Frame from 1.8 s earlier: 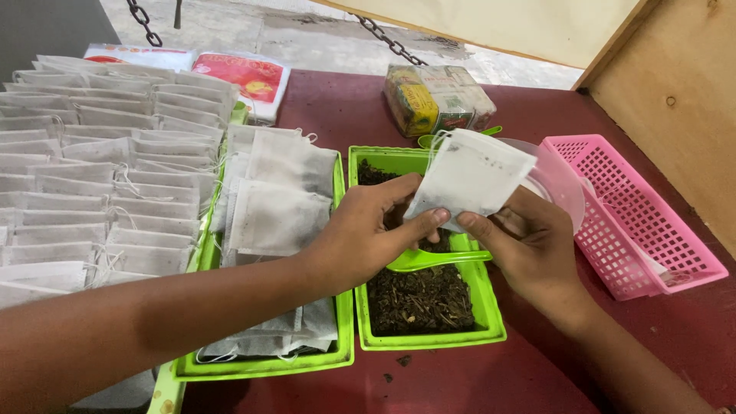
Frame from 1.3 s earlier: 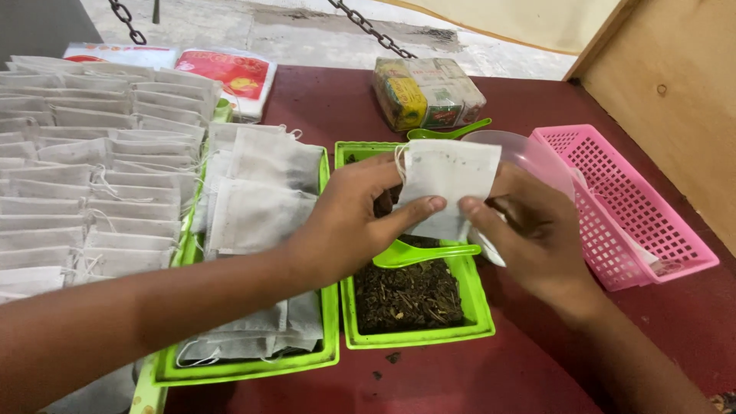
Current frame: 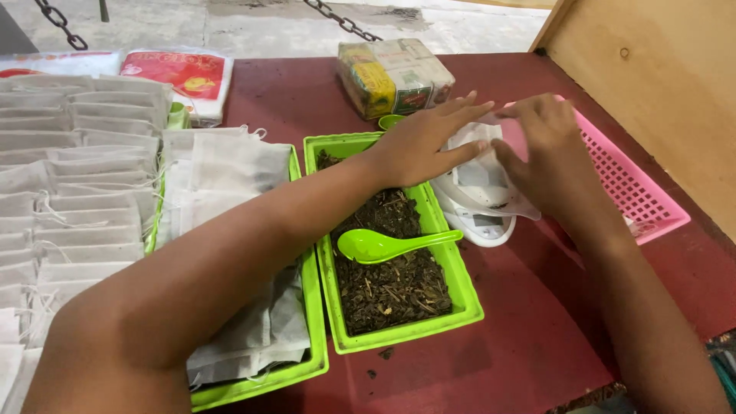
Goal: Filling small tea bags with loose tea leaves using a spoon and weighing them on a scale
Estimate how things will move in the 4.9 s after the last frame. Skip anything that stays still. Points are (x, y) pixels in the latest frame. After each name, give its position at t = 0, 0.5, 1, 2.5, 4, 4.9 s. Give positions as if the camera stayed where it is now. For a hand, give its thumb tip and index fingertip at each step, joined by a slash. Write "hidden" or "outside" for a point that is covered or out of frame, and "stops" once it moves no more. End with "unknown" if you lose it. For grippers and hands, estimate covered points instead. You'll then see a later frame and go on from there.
white drawstring tea bag: (481, 167) (481, 167) (481, 167) (481, 167) (480, 172) (374, 242)
left hand: (486, 148)/(496, 103) (484, 139)/(497, 118) (483, 145)/(487, 134) (483, 144)/(497, 138) (487, 135)/(478, 111) (346, 240)/(349, 192)
right hand: (493, 147)/(498, 116) (481, 143)/(489, 126) (487, 145)/(487, 137) (488, 144)/(492, 165) (496, 154)/(496, 158) (408, 228)/(413, 225)

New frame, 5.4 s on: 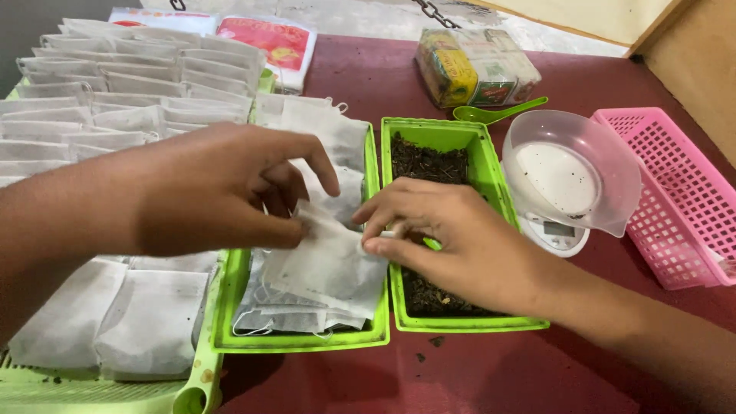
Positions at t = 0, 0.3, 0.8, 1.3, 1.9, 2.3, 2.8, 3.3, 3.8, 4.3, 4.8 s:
white drawstring tea bag: (328, 262) (319, 259) (340, 284) (353, 278) (380, 280) stops
white drawstring tea bag: hidden hidden hidden hidden hidden hidden (687, 199) (702, 190) (514, 177) (512, 179) (514, 191)
left hand: (306, 237)/(332, 208) (300, 242)/(322, 193) (326, 291)/(328, 288) (317, 278)/(323, 275) (366, 308)/(373, 268) (662, 213)/(688, 170) (688, 188)/(697, 153) (697, 158)/(672, 135) (497, 144)/(491, 162) (516, 174)/(476, 151) (490, 216)/(491, 216)
right hand: (367, 242)/(368, 249) (352, 235)/(353, 226) (360, 288)/(352, 274) (388, 332)/(377, 302) outside (703, 213)/(697, 202) (712, 190)/(704, 185) (672, 191)/(667, 151) (551, 196)/(545, 175) (521, 191)/(558, 198) (500, 217)/(532, 185)

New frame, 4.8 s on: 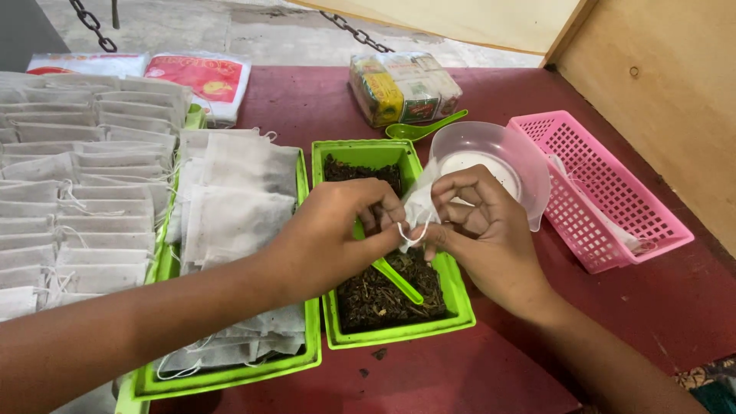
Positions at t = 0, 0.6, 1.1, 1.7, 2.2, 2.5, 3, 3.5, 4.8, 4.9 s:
white drawstring tea bag: (421, 205) (409, 245) (404, 232) (394, 224) (397, 227) (391, 232) (393, 231) (407, 230) (368, 209) (369, 208)
left hand: (400, 231)/(399, 231) (436, 290)/(414, 202) (402, 276)/(395, 231) (389, 264)/(392, 220) (414, 285)/(392, 220) (406, 267)/(404, 198) (406, 235)/(393, 220) (421, 280)/(416, 186) (382, 238)/(382, 171) (385, 233)/(380, 174)
right hand: (415, 230)/(438, 197) (429, 226)/(437, 214) (439, 214)/(451, 218) (429, 229)/(423, 215) (430, 233)/(427, 226) (422, 232)/(405, 221) (420, 229)/(403, 221) (425, 234)/(412, 222) (398, 275)/(406, 262) (399, 278)/(403, 262)

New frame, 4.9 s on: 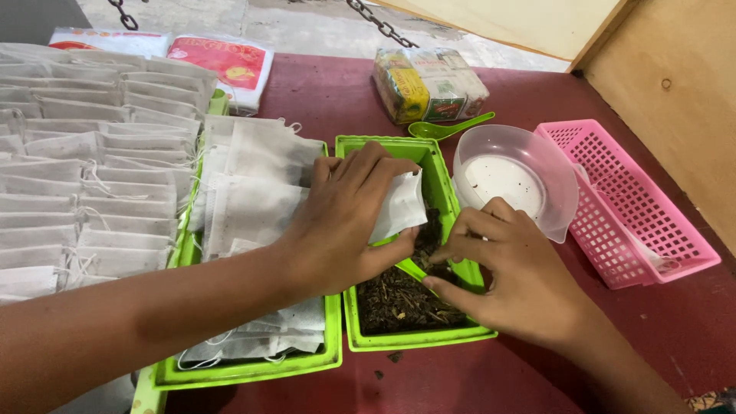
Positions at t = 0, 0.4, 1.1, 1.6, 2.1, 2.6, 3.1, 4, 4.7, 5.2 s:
white drawstring tea bag: (399, 207) (400, 204) (394, 211) (393, 204) (393, 201) (396, 208) (399, 216) (396, 216) (393, 182) (446, 224)
green plastic soup spoon: (411, 268) (418, 258) (439, 197) (446, 235) (453, 233) (473, 219) (477, 220) (421, 207) (454, 194) (420, 259)
left hand: (413, 234)/(414, 173) (412, 219)/(412, 181) (403, 246)/(417, 173) (402, 236)/(411, 167) (400, 230)/(411, 168) (402, 238)/(414, 173) (410, 250)/(419, 186) (401, 242)/(431, 187) (402, 173)/(438, 169) (456, 208)/(467, 162)
right hand: (424, 281)/(429, 264) (426, 272)/(434, 261) (471, 219)/(450, 199) (468, 218)/(465, 226) (487, 200)/(482, 208) (529, 184)/(517, 187) (530, 180)/(520, 190) (451, 245)/(472, 236) (487, 203)/(502, 212) (478, 268)/(457, 209)

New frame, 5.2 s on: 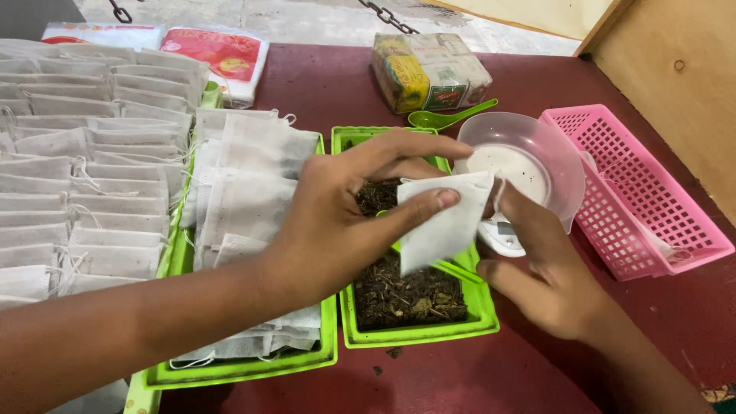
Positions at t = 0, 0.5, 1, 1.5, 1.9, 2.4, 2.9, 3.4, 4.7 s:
white drawstring tea bag: (443, 219) (465, 189) (447, 190) (444, 181) (433, 184) (438, 181) (448, 171) (464, 179) (517, 151)
left hand: (454, 201)/(465, 152) (445, 248)/(452, 202) (439, 234)/(447, 196) (435, 223)/(445, 180) (433, 220)/(437, 180) (431, 214)/(437, 162) (431, 221)/(435, 177) (436, 227)/(436, 211) (491, 162)/(498, 134)
right hand: (479, 262)/(457, 201) (457, 229)/(477, 172) (458, 225)/(455, 201) (459, 216)/(468, 197) (466, 212)/(490, 212) (461, 211)/(456, 191) (469, 213)/(459, 173) (461, 223)/(461, 198) (518, 173)/(537, 164)

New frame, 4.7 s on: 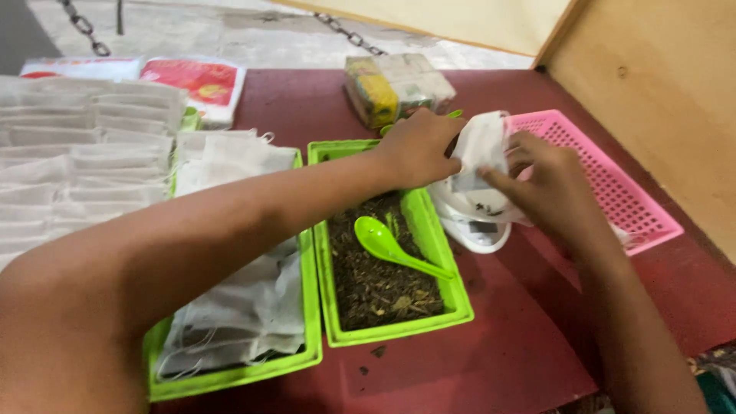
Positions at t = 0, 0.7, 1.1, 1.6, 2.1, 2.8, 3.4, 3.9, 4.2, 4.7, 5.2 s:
white drawstring tea bag: (481, 154) (467, 163) (468, 166) stops
left hand: (459, 166)/(463, 140) (473, 162)/(473, 124) (471, 168)/(460, 167) (473, 167)/(456, 161) (472, 167)/(459, 158) (472, 165)/(457, 157) (472, 165)/(457, 161) (471, 165)/(457, 159) (471, 166)/(461, 157) (471, 165)/(456, 160) (473, 165)/(455, 162)
right hand: (483, 174)/(499, 164) (488, 165)/(485, 158) (493, 175)/(483, 169) (504, 178)/(488, 169) (495, 170)/(476, 166) (498, 170)/(474, 166) (494, 166)/(477, 157) (490, 165)/(475, 157) (492, 163)/(474, 152) (492, 164)/(474, 160) (500, 167)/(473, 169)

